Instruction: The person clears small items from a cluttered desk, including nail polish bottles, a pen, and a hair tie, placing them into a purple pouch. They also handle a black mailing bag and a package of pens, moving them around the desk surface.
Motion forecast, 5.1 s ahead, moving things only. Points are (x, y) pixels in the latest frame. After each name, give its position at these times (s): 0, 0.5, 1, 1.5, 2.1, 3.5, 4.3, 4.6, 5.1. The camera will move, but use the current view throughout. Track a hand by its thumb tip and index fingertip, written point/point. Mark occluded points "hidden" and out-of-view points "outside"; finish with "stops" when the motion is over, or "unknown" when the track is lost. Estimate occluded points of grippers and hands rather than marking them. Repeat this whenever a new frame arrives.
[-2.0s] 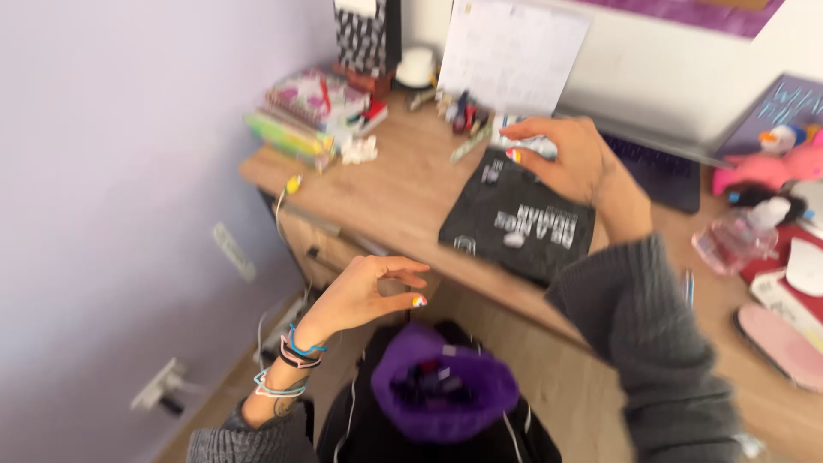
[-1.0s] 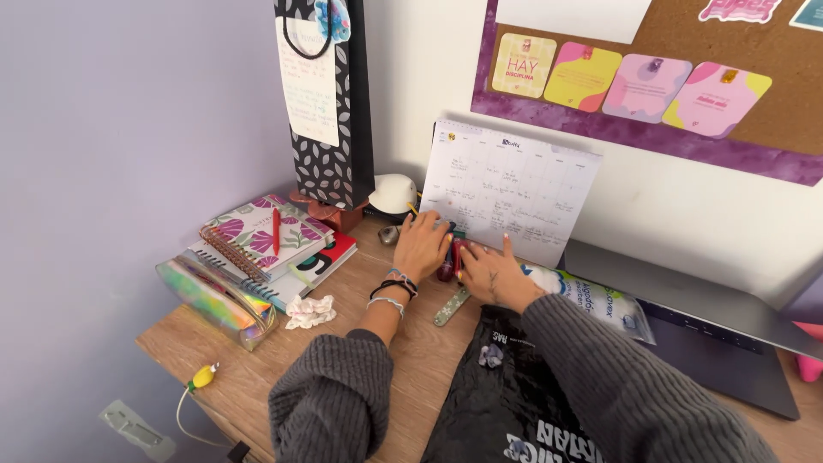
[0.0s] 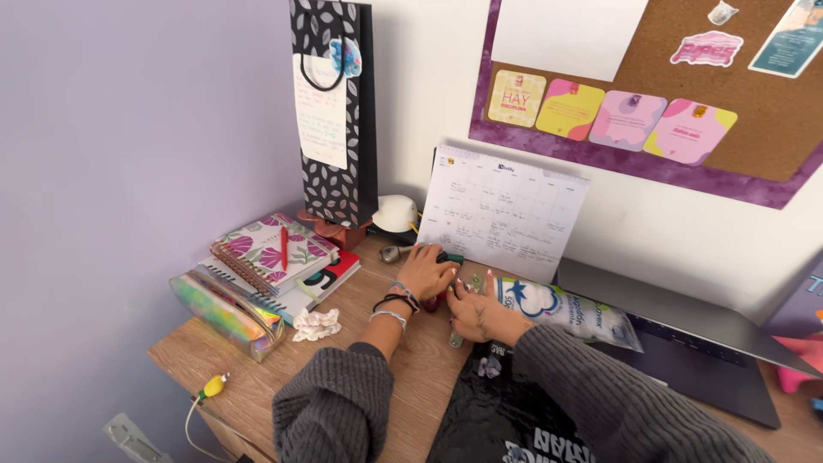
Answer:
silver-grey nail polish bottle: (391, 253) (391, 253) (391, 253) (391, 253) (400, 256) outside hidden hidden hidden
purple nail polish bottle with dark blue cap: hidden hidden hidden (406, 356) (406, 356) (406, 356) (406, 356) (335, 341) outside
red nail polish bottle: (449, 293) (443, 307) (438, 320) (396, 345) stops
dark nail polish bottle with gold cap: hidden (454, 304) (454, 323) (417, 364) stops
clear nail polish bottle with green cap: (449, 258) (447, 273) (446, 289) (420, 309) stops
green floral nail file: (463, 322) (465, 314) (467, 308) (472, 298) (465, 302) stops
left hand: (453, 270)/(455, 267) (459, 275)/(462, 247) (451, 295)/(449, 279) (417, 276)/(422, 252) (391, 265)/(393, 257) outside (322, 395)/(300, 355) (329, 374)/(320, 346) outside
right hand: (453, 321)/(448, 289) (463, 327)/(458, 300) (475, 319)/(466, 287) (457, 327)/(449, 302) (428, 349)/(432, 323) outside outside outside outside

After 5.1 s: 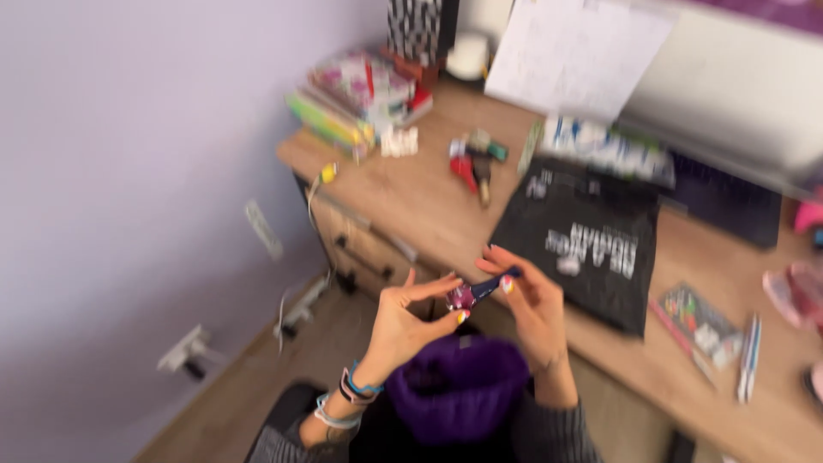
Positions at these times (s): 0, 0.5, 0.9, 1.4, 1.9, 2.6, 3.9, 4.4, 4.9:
purple fabric pouch: (459, 388) (453, 401) (456, 397) (443, 418) stops
purple nail polish bottle with dark blue cap: (473, 293) (484, 366) hidden hidden hidden hidden hidden hidden hidden
red nail polish bottle: (463, 171) (463, 171) (463, 171) (463, 171) (476, 187) (445, 291) hidden hidden hidden
left hand: (466, 318)/(463, 281) (435, 357)/(446, 323) (430, 357)/(447, 323) (474, 212)/(473, 169) (486, 199)/(506, 165) (447, 276)/(474, 265) (469, 340)/(482, 291) (483, 197)/(504, 164) (497, 178)/(496, 173)
right hand: (503, 279)/(494, 251) (484, 361)/(482, 349) (495, 318)/(480, 307) (509, 245)/(508, 226) (529, 236)/(525, 218) (503, 309)/(495, 281) (585, 316)/(533, 289) (549, 239)/(522, 223) (561, 244)/(529, 228)

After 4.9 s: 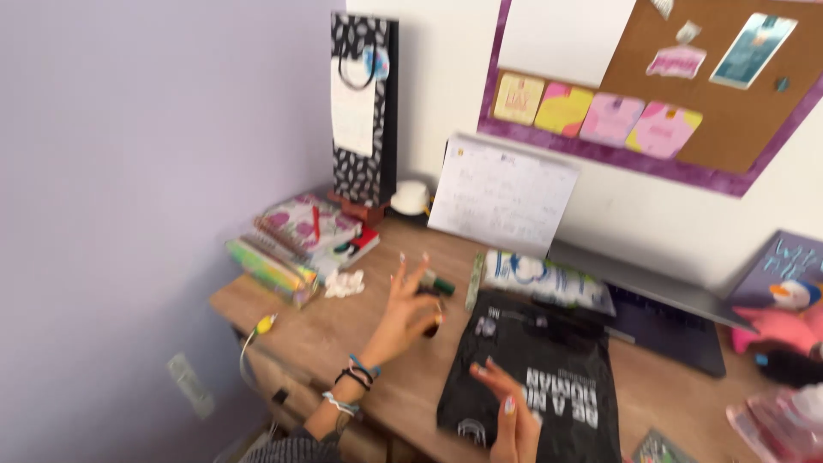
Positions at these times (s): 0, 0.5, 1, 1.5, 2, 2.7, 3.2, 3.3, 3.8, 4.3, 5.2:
dark nail polish bottle with gold cap: (431, 325) outside outside outside outside hidden hidden hidden hidden hidden hidden
pale blue nail polish bottle with navy cap: (411, 286) (411, 286) (411, 286) (411, 286) (411, 286) (411, 286) (402, 285) (400, 284) (390, 283) (384, 346) outside
clear nail polish bottle with green cap: (437, 283) (437, 283) (437, 283) (437, 283) (437, 283) (437, 283) (437, 283) (433, 292) (391, 271) (376, 321) outside
left hand: (441, 317)/(439, 312) outside outside outside outside (408, 394)/(415, 357) (441, 309)/(443, 272) (433, 300)/(439, 279) (396, 272)/(398, 270) (382, 306)/(389, 296) outside
right hand: (511, 396)/(478, 375) outside outside outside outside (523, 452)/(485, 420) (477, 408)/(458, 385) (482, 417)/(460, 390) (489, 415)/(466, 391) (486, 454)/(464, 426) outside

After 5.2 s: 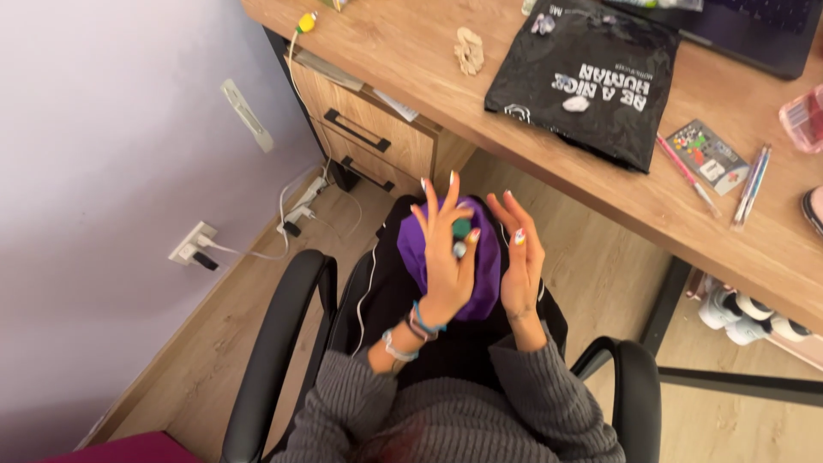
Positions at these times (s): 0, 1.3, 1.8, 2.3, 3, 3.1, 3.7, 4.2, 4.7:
purple fabric pouch: (450, 261) (484, 257) (535, 271) (545, 277) stops
left hand: (476, 227)/(475, 217) (430, 254)/(418, 226) (471, 245)/(453, 188) (527, 225)/(526, 159) (575, 122)/(592, 105) (573, 125)/(588, 112) (586, 50)/(608, 29) (606, 55)/(607, 34) (541, 66)/(539, 52)
right hand: (522, 233)/(507, 193) (552, 231)/(550, 215) (655, 239)/(639, 230) (669, 229)/(653, 225) (603, 171)/(629, 134) (597, 161)/(641, 120) (625, 156)/(622, 137) (595, 187)/(608, 146) (621, 158)/(639, 115)

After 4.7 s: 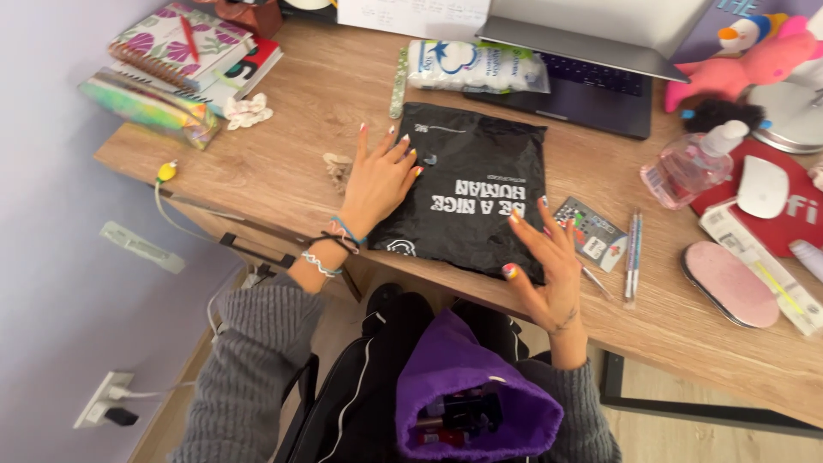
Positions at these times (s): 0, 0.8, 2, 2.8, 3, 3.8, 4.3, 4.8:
green floral nail file: (399, 82) (399, 82) (399, 82) (399, 82) (399, 82) (394, 71) (388, 59) (498, 165)
left hand: (421, 167)/(416, 153) (393, 185)/(386, 153) (285, 123)/(272, 96) (359, 110)/(369, 99) (407, 95)/(412, 89) (396, 89)/(369, 54) (382, 82)/(351, 44) (455, 207)/(416, 127)
right hand: (504, 268)/(510, 222) (500, 253)/(497, 219) (518, 253)/(502, 221) (519, 253)/(502, 218) (517, 257)/(500, 220) (512, 235)/(498, 213) (429, 151)/(435, 119) (514, 152)/(516, 120)

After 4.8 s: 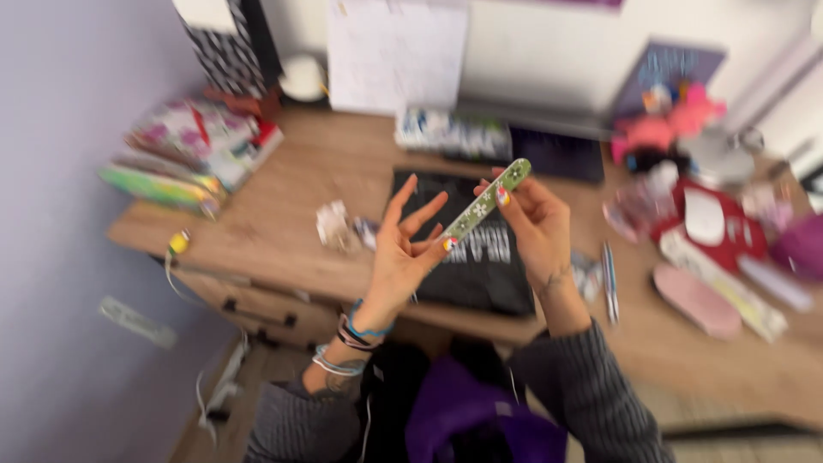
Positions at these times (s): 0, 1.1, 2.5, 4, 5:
green floral nail file: (484, 206) (513, 303) hidden hidden hidden
black printed mailing bag: (463, 244) (462, 227) (468, 234) stops
clear package of pens: (610, 283) (610, 283) hidden (605, 232) (590, 229)
left hand: (452, 244)/(411, 180) (456, 234)/(462, 227) (470, 288)/(460, 233) (458, 306)/(469, 276) (456, 271)/(467, 261)
right hand: (496, 194)/(494, 169) (533, 340)/(545, 350) (526, 281)/(543, 257) (552, 272)/(573, 230) (556, 274)/(570, 219)

